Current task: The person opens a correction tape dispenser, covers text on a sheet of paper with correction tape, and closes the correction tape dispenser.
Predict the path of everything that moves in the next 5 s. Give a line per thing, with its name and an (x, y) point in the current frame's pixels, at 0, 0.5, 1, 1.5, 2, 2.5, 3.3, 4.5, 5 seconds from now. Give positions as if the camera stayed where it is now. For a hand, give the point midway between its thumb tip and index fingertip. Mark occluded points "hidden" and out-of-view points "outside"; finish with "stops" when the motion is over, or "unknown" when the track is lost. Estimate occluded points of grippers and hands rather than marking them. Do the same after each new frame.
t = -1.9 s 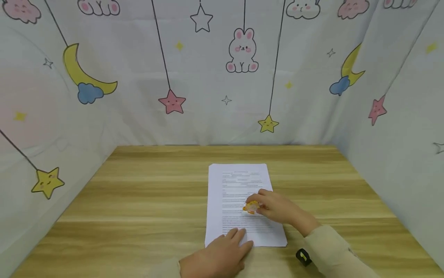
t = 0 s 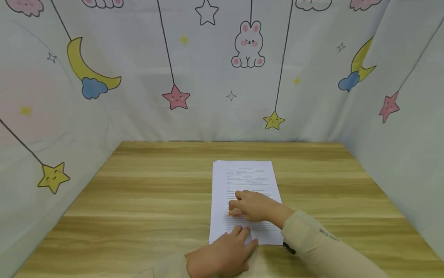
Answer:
orange correction tape dispenser: (237, 212) (249, 213) (259, 213) (270, 213) (278, 206) (269, 209) (261, 214) (262, 215) (271, 214)
right hand: (229, 211) (241, 212) (252, 212) (262, 212) (274, 203) (264, 207) (254, 211) (256, 213) (264, 213)

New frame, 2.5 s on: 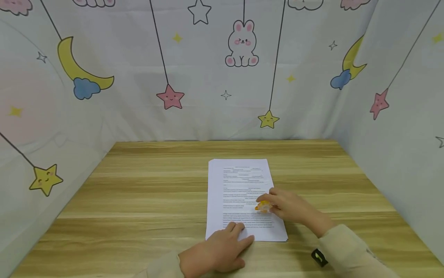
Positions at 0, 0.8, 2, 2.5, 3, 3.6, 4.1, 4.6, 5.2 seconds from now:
orange correction tape dispenser: (264, 206) (256, 212) (258, 212) (266, 211) (278, 211) (286, 208) (266, 205) (243, 210) (229, 214)
right hand: (259, 204) (249, 209) (251, 211) (259, 210) (273, 209) (281, 204) (262, 203) (239, 207) (222, 214)

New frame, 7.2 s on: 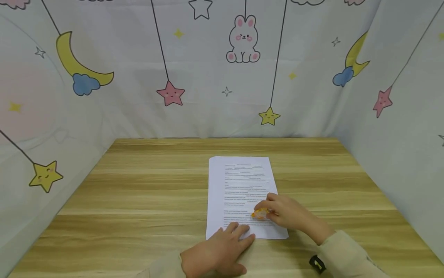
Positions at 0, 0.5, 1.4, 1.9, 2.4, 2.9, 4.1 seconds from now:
orange correction tape dispenser: (261, 213) (257, 216) (259, 215) (258, 217) (259, 218) (260, 217) (284, 217)
right hand: (256, 211) (251, 212) (253, 212) (253, 214) (252, 215) (252, 216) (276, 216)

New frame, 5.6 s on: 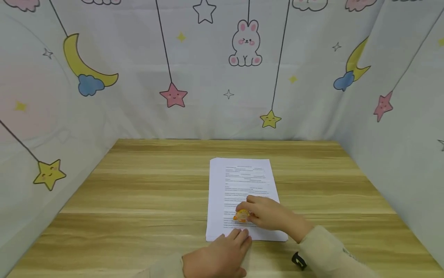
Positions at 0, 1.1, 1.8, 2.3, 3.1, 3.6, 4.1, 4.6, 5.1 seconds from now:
orange correction tape dispenser: (242, 215) (232, 221) (248, 222) (257, 210) (262, 224) (262, 226) (267, 226) (281, 227) (285, 228)
right hand: (238, 213) (226, 221) (241, 220) (253, 208) (257, 220) (256, 222) (261, 224) (273, 225) (276, 226)

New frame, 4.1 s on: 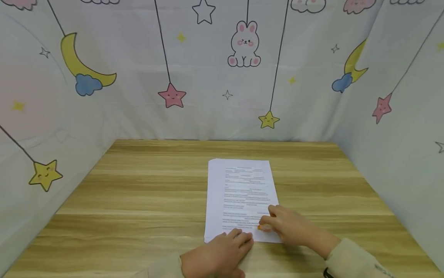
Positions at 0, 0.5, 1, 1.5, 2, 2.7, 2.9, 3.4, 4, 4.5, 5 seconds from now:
orange correction tape dispenser: (266, 227) (280, 228) (284, 229) (289, 226) (271, 212) (256, 195) (253, 197) (248, 198) (250, 201) (250, 208) (255, 203)
left hand: (247, 256) (246, 256) (247, 257) (247, 256) (249, 250) (239, 200) (240, 197) (235, 198) (231, 199) (232, 200) (229, 196)
right hand: (260, 225) (271, 226) (275, 227) (285, 220) (266, 211) (246, 190) (243, 191) (239, 195) (245, 198) (243, 205) (249, 201)

